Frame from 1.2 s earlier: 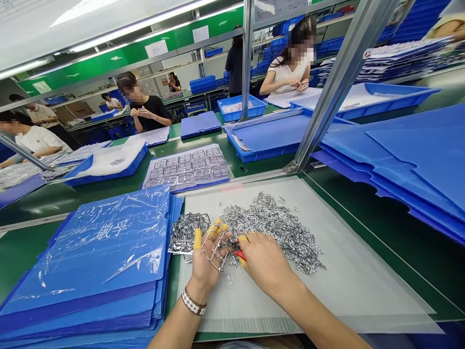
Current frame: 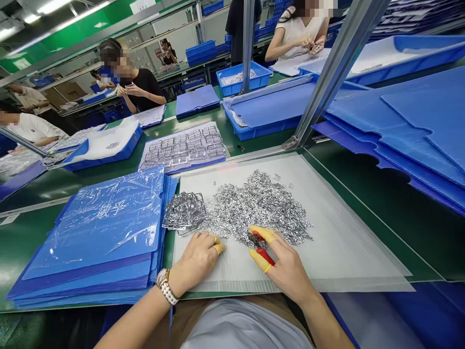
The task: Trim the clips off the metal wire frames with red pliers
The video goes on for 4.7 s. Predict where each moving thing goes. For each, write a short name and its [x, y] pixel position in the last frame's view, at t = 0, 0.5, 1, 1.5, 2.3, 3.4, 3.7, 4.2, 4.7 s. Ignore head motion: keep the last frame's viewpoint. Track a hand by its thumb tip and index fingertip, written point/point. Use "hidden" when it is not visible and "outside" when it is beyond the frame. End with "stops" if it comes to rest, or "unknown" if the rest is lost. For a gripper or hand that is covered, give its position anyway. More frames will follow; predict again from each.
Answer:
red-handled pliers: [262, 248] [276, 250] [272, 252] [268, 252] [265, 250] [237, 255] [191, 253] [193, 254] [191, 257]
bunch of trimmed wire frames: [185, 212] [185, 212] [185, 212] [185, 212] [185, 212] [185, 212] [192, 216] [193, 220] [191, 221]
left hand: [219, 253]/[230, 252] [213, 256]/[220, 255] [215, 237]/[211, 235] [216, 231]/[210, 227] [207, 227]/[203, 225] [179, 206]/[179, 185] [187, 212]/[192, 191] [187, 217]/[194, 194] [184, 218]/[192, 202]
right hand: [256, 246]/[252, 227] [268, 247]/[268, 229] [266, 248]/[265, 229] [264, 248]/[262, 230] [260, 248]/[259, 230] [226, 257]/[219, 240] [195, 256]/[186, 246] [195, 257]/[187, 246] [194, 262]/[186, 250]

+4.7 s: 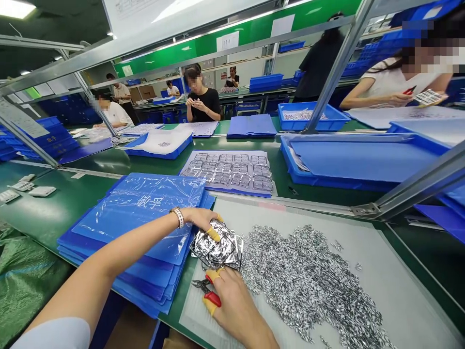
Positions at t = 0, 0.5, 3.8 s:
red-handled pliers: [208, 290] [208, 303] [245, 267]
left hand: [215, 244]/[225, 228] [218, 252]/[233, 236] [132, 223]/[139, 217]
right hand: [210, 297]/[205, 279] [210, 312]/[203, 288] [239, 266]/[241, 247]

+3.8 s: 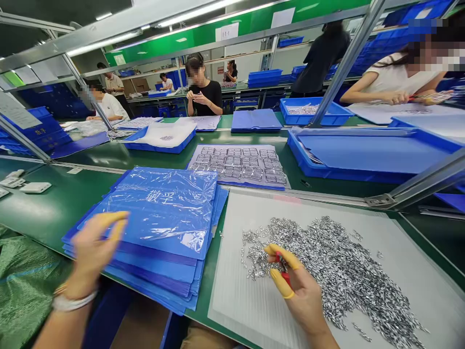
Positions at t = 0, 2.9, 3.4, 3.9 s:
red-handled pliers: [281, 268] hidden hidden [297, 176]
blue sheet with rows of wire frames: [238, 165] [233, 173] [237, 172] [241, 169]
metal wire frame: [275, 176] [279, 186] [279, 181] [283, 179]
left hand: [151, 224]/[159, 217] [193, 158]/[190, 158] [194, 156]/[193, 158] [197, 153]/[196, 155]

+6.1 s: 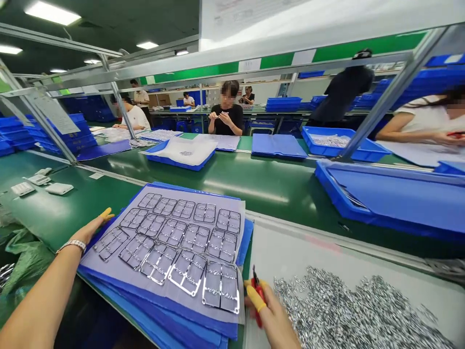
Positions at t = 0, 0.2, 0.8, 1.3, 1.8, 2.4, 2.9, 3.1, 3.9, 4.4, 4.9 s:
red-handled pliers: [256, 291] [254, 288] [273, 306] [294, 326] outside outside outside outside [341, 347] [304, 322] [305, 324]
blue sheet with rows of wire frames: [174, 247] [175, 238] [183, 223] [184, 239] stops
metal wire frame: [221, 286] [226, 276] [229, 251] [230, 276] [229, 280] [291, 308] [288, 300] [293, 305] [294, 312] [284, 307] [284, 307]
left hand: [115, 207]/[117, 215] [119, 209]/[122, 216] [130, 206]/[130, 212] [189, 260]/[191, 228] [241, 310]/[247, 261] [277, 277]/[300, 267] [279, 272]/[299, 269] [280, 272]/[304, 271] [279, 273]/[301, 273] [284, 282]/[288, 267] [285, 283]/[288, 268]
right hand: [248, 285]/[245, 282] [244, 273]/[241, 277] unknown

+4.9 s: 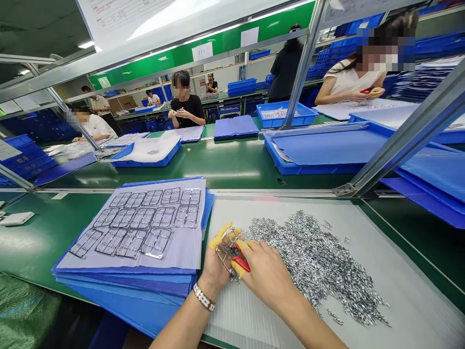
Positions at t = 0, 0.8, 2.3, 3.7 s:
red-handled pliers: [239, 257] [246, 250] [250, 274] [245, 255]
right hand: [240, 260]/[237, 245] [250, 251]/[247, 236] [254, 275]/[253, 266] [253, 259]/[252, 253]

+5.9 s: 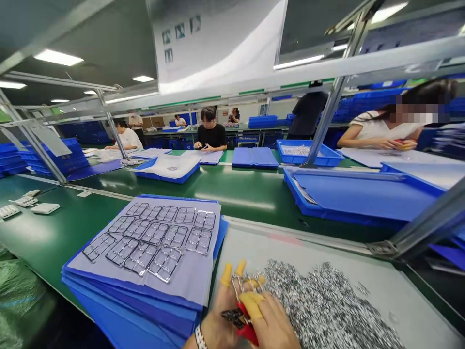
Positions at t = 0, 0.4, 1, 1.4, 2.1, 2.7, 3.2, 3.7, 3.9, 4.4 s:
red-handled pliers: [242, 320] [258, 316] [251, 304] [265, 302] [260, 296] [266, 310] [264, 314] [253, 315] [265, 319] [289, 332]
metal wire frame: [246, 288] [243, 296] [242, 296] [241, 293] [244, 296] [241, 292] [237, 287] [239, 290] [237, 287] hidden
left hand: [230, 264]/[250, 260] [227, 258]/[247, 256] [230, 264]/[246, 262] [228, 262]/[248, 264] [232, 264]/[251, 267] [227, 261]/[248, 264] [224, 259]/[242, 259] [225, 261]/[241, 259] [228, 265]/[239, 258] [256, 291]/[251, 259]
right hand: [255, 319]/[241, 298] [259, 317]/[252, 293] [253, 306]/[253, 296] [267, 304]/[267, 294] [266, 298]/[266, 295] [269, 311]/[271, 306] [269, 316]/[268, 310] [262, 322]/[259, 315] [272, 322]/[269, 313] [284, 329]/[280, 312]

